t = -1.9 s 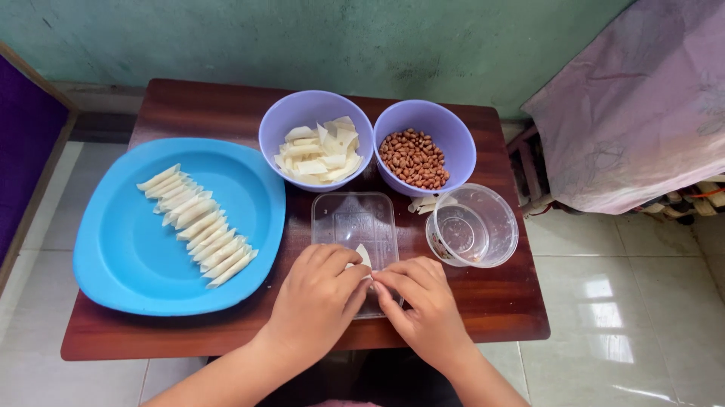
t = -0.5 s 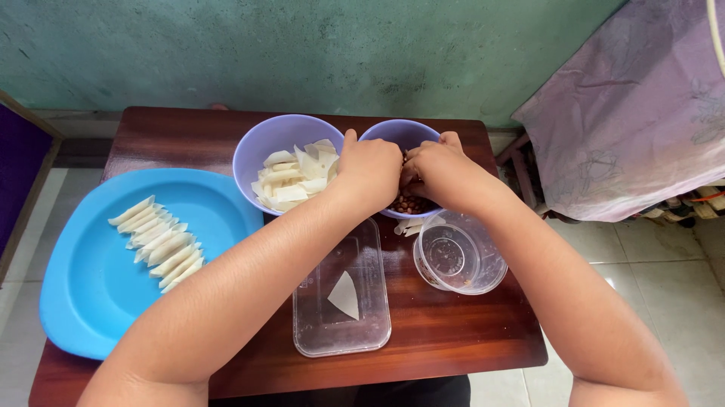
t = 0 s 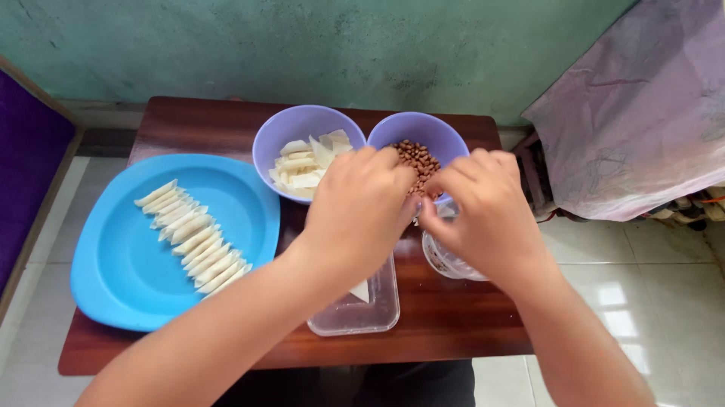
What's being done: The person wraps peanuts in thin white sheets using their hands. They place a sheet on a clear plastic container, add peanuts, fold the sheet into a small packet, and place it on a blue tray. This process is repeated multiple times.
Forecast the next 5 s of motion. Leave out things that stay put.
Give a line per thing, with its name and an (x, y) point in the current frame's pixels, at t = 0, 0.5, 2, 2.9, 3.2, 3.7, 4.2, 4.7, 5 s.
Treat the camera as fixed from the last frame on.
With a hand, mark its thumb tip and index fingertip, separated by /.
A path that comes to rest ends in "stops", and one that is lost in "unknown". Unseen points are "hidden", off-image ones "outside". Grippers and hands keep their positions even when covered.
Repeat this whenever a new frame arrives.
thin white wrapper sheet: (360, 292) (356, 276) stops
pinch of peanuts: (417, 202) hidden (350, 304) (351, 300) hidden hidden hidden hidden hidden
left hand: (409, 202)/(399, 193) (357, 320)/(360, 300) (349, 307)/(350, 299) (349, 308)/(349, 300) (346, 306)/(348, 301) (346, 303)/(345, 299) (347, 304)/(346, 301) (349, 303)/(341, 300) (347, 303)/(342, 296)
right hand: (426, 200)/(431, 196) (368, 295)/(371, 291) (356, 303)/(354, 301) (358, 305)/(351, 302) (356, 305)/(352, 302) (355, 303)/(354, 298) (356, 300)/(354, 299) (355, 300)/(358, 297) (356, 298)/(360, 295)

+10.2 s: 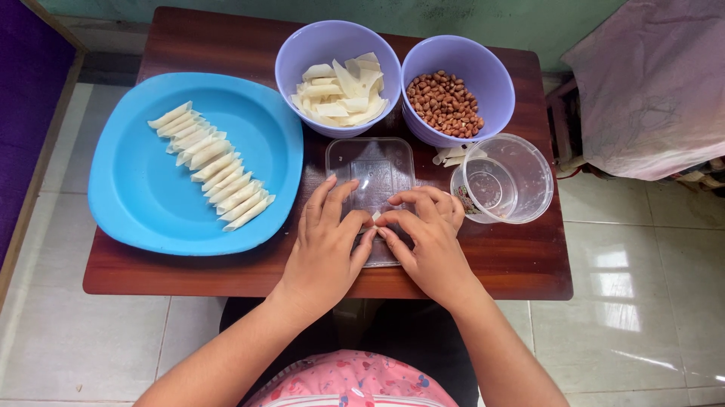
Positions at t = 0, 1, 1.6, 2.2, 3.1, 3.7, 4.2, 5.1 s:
right hand: (380, 230)/(381, 226) (469, 196)/(485, 209) (501, 198)/(499, 186) (396, 228)/(375, 223) (395, 225)/(379, 221) (379, 232)/(378, 225) (378, 233)/(379, 227) (378, 227)/(378, 221)

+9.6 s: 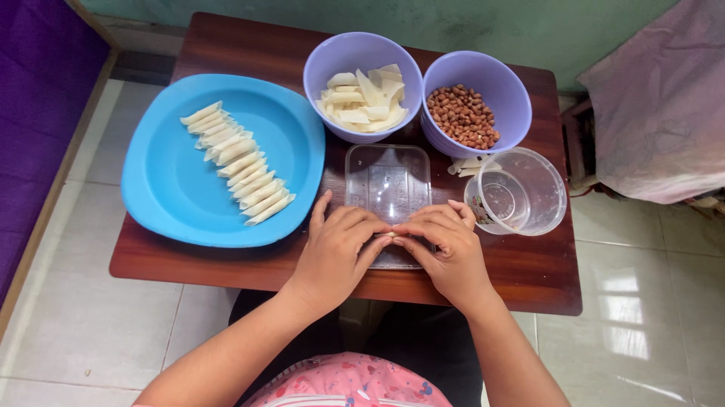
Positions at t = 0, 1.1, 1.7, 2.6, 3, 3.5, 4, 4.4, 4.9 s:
thin white wrapper sheet: (391, 234) (254, 167) (242, 162) (240, 159) (230, 141) (231, 138) (228, 137) (231, 136) (234, 136)
left hand: (393, 238)/(389, 231) (230, 182)/(231, 172) (218, 166)/(220, 160) (212, 166)/(215, 157) (199, 155)/(199, 146) (214, 145)/(211, 137) (212, 144)/(204, 135) (217, 154)/(207, 138) (216, 154)/(211, 138)
right hand: (395, 239)/(397, 232) (240, 175)/(231, 167) (232, 158)/(226, 158) (235, 158)/(230, 156) (233, 141)/(222, 137) (233, 139)/(214, 132) (235, 137)/(214, 132) (247, 132)/(227, 123) (255, 133)/(230, 119)

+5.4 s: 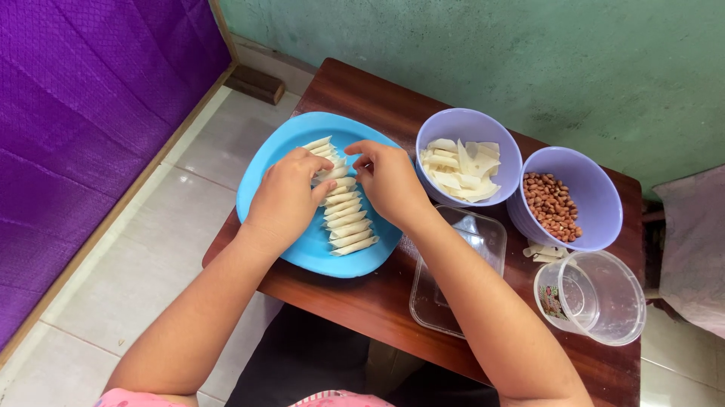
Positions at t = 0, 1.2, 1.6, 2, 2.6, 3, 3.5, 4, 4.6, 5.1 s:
thin white wrapper sheet: hidden hidden hidden (461, 160) (490, 284) (481, 297) (481, 303) (479, 299) stops
left hand: (329, 185)/(330, 171) (333, 184)/(332, 170) (432, 177)/(434, 166) (432, 159)/(438, 159) (481, 297)/(490, 278) (470, 301)/(480, 295) (470, 300)/(481, 296) (464, 299)/(479, 292) (462, 292)/(469, 288) (463, 293)/(465, 292)
right hand: (362, 170)/(348, 150) (365, 173)/(351, 149) (479, 163)/(473, 151) (463, 168)/(462, 159) (498, 295)/(502, 288) (487, 305)/(488, 288) (483, 307)/(485, 301) (484, 309)/(487, 306) (472, 316)/(477, 311) (470, 318)/(473, 315)

